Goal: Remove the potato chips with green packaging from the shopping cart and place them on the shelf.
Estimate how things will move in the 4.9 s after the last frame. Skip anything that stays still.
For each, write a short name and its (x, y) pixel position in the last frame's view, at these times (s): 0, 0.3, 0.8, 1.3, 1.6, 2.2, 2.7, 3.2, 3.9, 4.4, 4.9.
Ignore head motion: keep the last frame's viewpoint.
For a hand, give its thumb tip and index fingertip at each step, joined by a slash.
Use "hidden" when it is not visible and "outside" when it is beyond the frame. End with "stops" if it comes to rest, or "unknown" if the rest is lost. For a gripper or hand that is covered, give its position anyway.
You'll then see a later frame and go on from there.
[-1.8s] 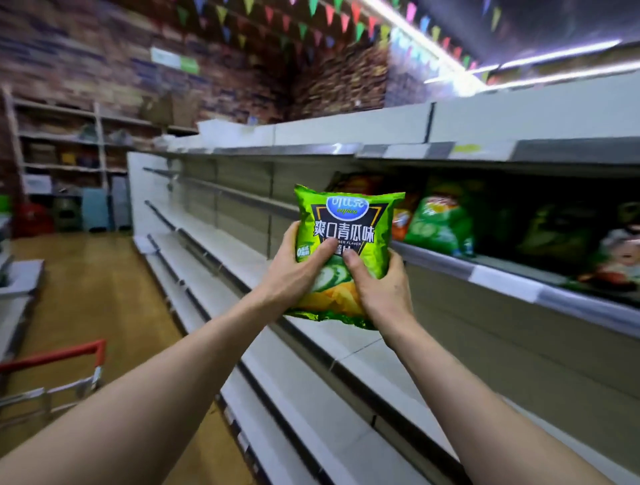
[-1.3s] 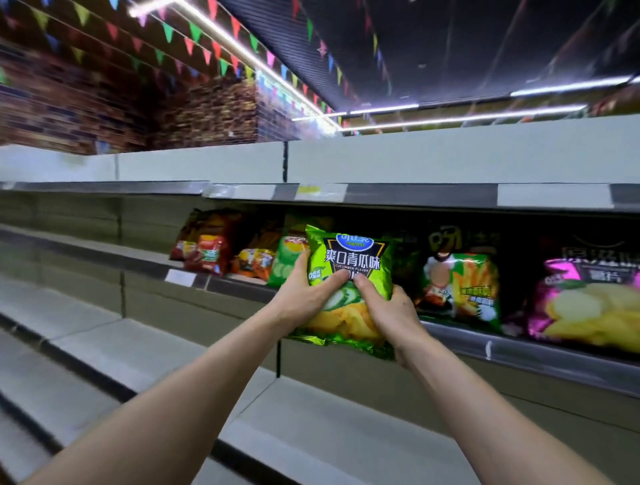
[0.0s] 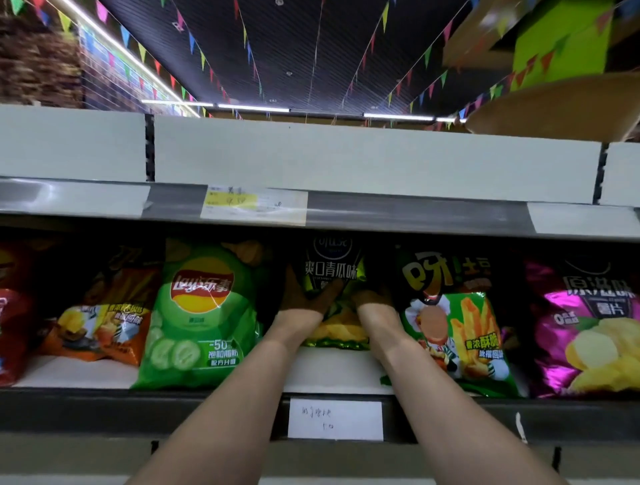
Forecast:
green cucumber chip bag: (333, 292) (335, 290) (329, 285) (330, 279) (332, 278) (335, 278) (328, 275) (357, 299) hidden hidden hidden
left hand: (341, 284)/(294, 256) (325, 271)/(292, 256) (316, 282)/(285, 253) (326, 303)/(314, 249) (331, 290)/(322, 252) (331, 301)/(324, 265) (325, 309)/(325, 264) (272, 348)/(261, 313) unknown
right hand: (360, 295)/(365, 289) (348, 304)/(375, 278) (350, 312)/(367, 252) (327, 320)/(333, 265) (332, 324)/(334, 262) (335, 321)/(344, 264) (342, 330)/(334, 283) (322, 379)/(312, 342) unknown

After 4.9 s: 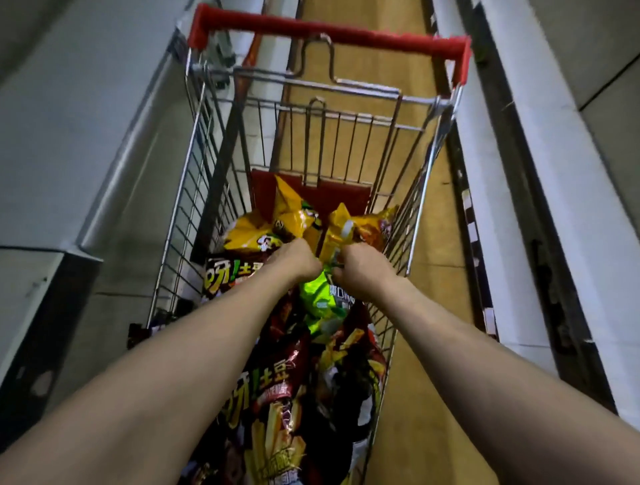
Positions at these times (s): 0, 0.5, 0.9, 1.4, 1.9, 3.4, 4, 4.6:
green cucumber chip bag: (325, 302) (329, 297) (327, 252) (353, 181) outside hidden hidden hidden
left hand: (321, 264)/(304, 260) (338, 273)/(317, 280) (346, 227)/(314, 221) (340, 127)/(331, 156) outside unknown
right hand: (334, 266)/(344, 262) (332, 276)/(351, 285) (342, 232)/(367, 234) (363, 147)/(366, 182) outside unknown

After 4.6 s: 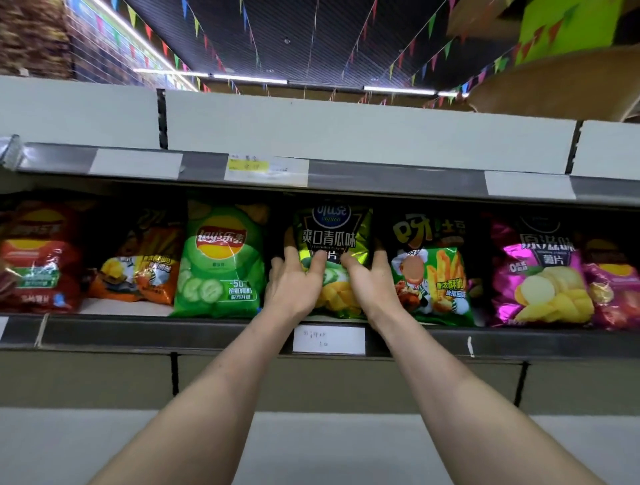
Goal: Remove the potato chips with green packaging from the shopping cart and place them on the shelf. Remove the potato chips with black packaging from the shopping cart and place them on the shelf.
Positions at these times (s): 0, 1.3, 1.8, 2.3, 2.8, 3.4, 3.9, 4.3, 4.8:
green cucumber chip bag: (333, 260) (329, 256) (345, 272) (345, 272) hidden hidden hidden hidden hidden
left hand: (321, 250)/(296, 247) (316, 270)/(304, 228) (236, 316)/(220, 256) unknown
right hand: (344, 256)/(363, 248) (343, 292)/(341, 233) (286, 346)/(265, 284) unknown

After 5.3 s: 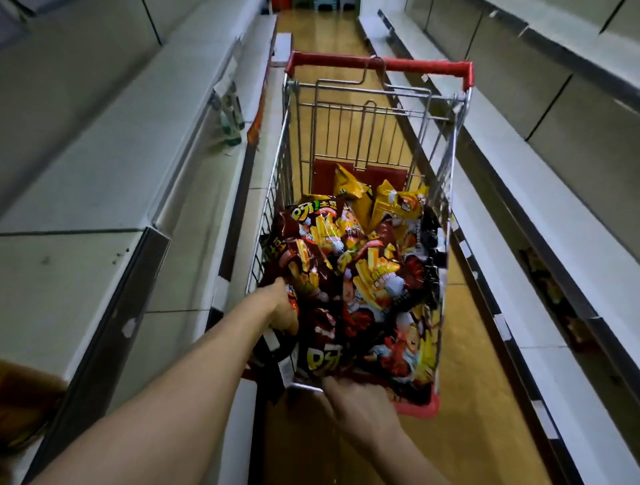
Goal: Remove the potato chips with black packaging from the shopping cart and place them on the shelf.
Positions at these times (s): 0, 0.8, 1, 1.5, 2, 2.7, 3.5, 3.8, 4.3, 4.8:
shopping cart with red handle: (360, 240) (398, 139) (396, 124) (391, 88) (388, 65) (386, 32) (389, 1) stops
dark red-black potato stick bag: (278, 340) (347, 193) (348, 176) (368, 150) (370, 132) (363, 90) (360, 71) (359, 45) (376, 13) outside
left hand: (298, 329)/(278, 279) (352, 192)/(341, 191) (354, 172)/(344, 172) (367, 142)/(347, 128) (379, 123)/(361, 124) (365, 92)/(355, 80) (368, 74)/(351, 70) (363, 52)/(347, 53) (375, 5)/(372, 37) outside
right hand: (309, 389)/(321, 382) (363, 228)/(369, 234) (365, 210)/(370, 215) (385, 161)/(393, 165) (393, 133)/(397, 138) (378, 102)/(383, 108) (370, 76)/(373, 86) (363, 37)/(362, 79) (383, 9)/(388, 41) outside/(407, 10)

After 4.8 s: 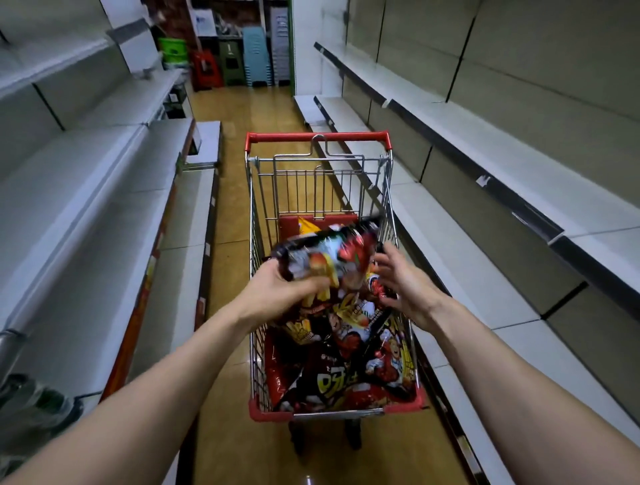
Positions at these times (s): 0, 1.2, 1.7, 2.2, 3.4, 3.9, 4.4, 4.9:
dark red-black potato stick bag: (328, 258) (288, 286) (321, 240) outside hidden hidden hidden hidden
black potato stick bag: (355, 315) (361, 309) (367, 243) (557, 103) hidden hidden hidden hidden
left hand: (333, 287)/(326, 265) (295, 271)/(284, 286) (323, 230)/(328, 255) outside/(614, 41) unknown
right hand: (382, 240)/(364, 258) (361, 317)/(365, 304) (367, 276)/(379, 245) (638, 81)/outside unknown

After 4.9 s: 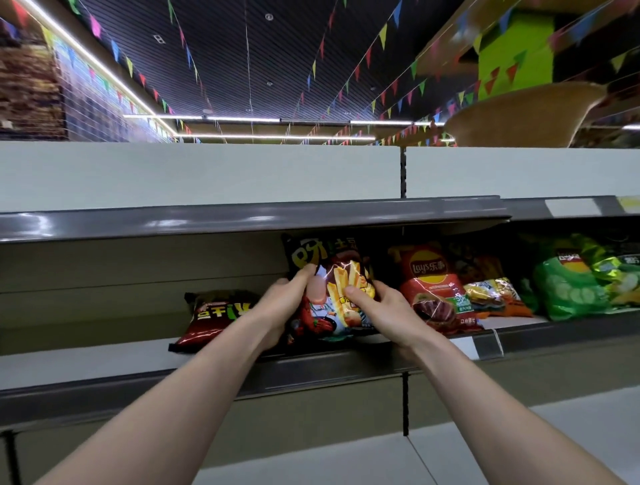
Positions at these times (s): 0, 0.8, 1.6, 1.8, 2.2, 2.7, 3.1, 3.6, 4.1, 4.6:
dark red-black potato stick bag: (215, 320) (215, 320) (215, 320) (215, 320) (215, 320) (215, 320) (215, 320) (215, 320) (234, 326) (243, 283)
black potato stick bag: (332, 290) (365, 291) (367, 292) (365, 291) (358, 293) (355, 286) (356, 287) (352, 288) (362, 293) (362, 293)
left hand: (320, 261)/(303, 285) (327, 285)/(334, 299) (322, 267)/(309, 260) (325, 237)/(315, 253) (347, 246)/(324, 269) (360, 269)/(328, 278) (362, 283)/(331, 274) (332, 278)/(320, 258) (225, 298)/(189, 311) (249, 280)/(218, 266)
right hand: (345, 286)/(347, 284) (391, 283)/(390, 285) (394, 286)/(392, 294) (396, 286)/(395, 294) (383, 269)/(386, 284) (379, 286)/(382, 263) (378, 285)/(385, 262) (351, 296)/(352, 271) (250, 296)/(263, 300) (263, 292)/(260, 293)

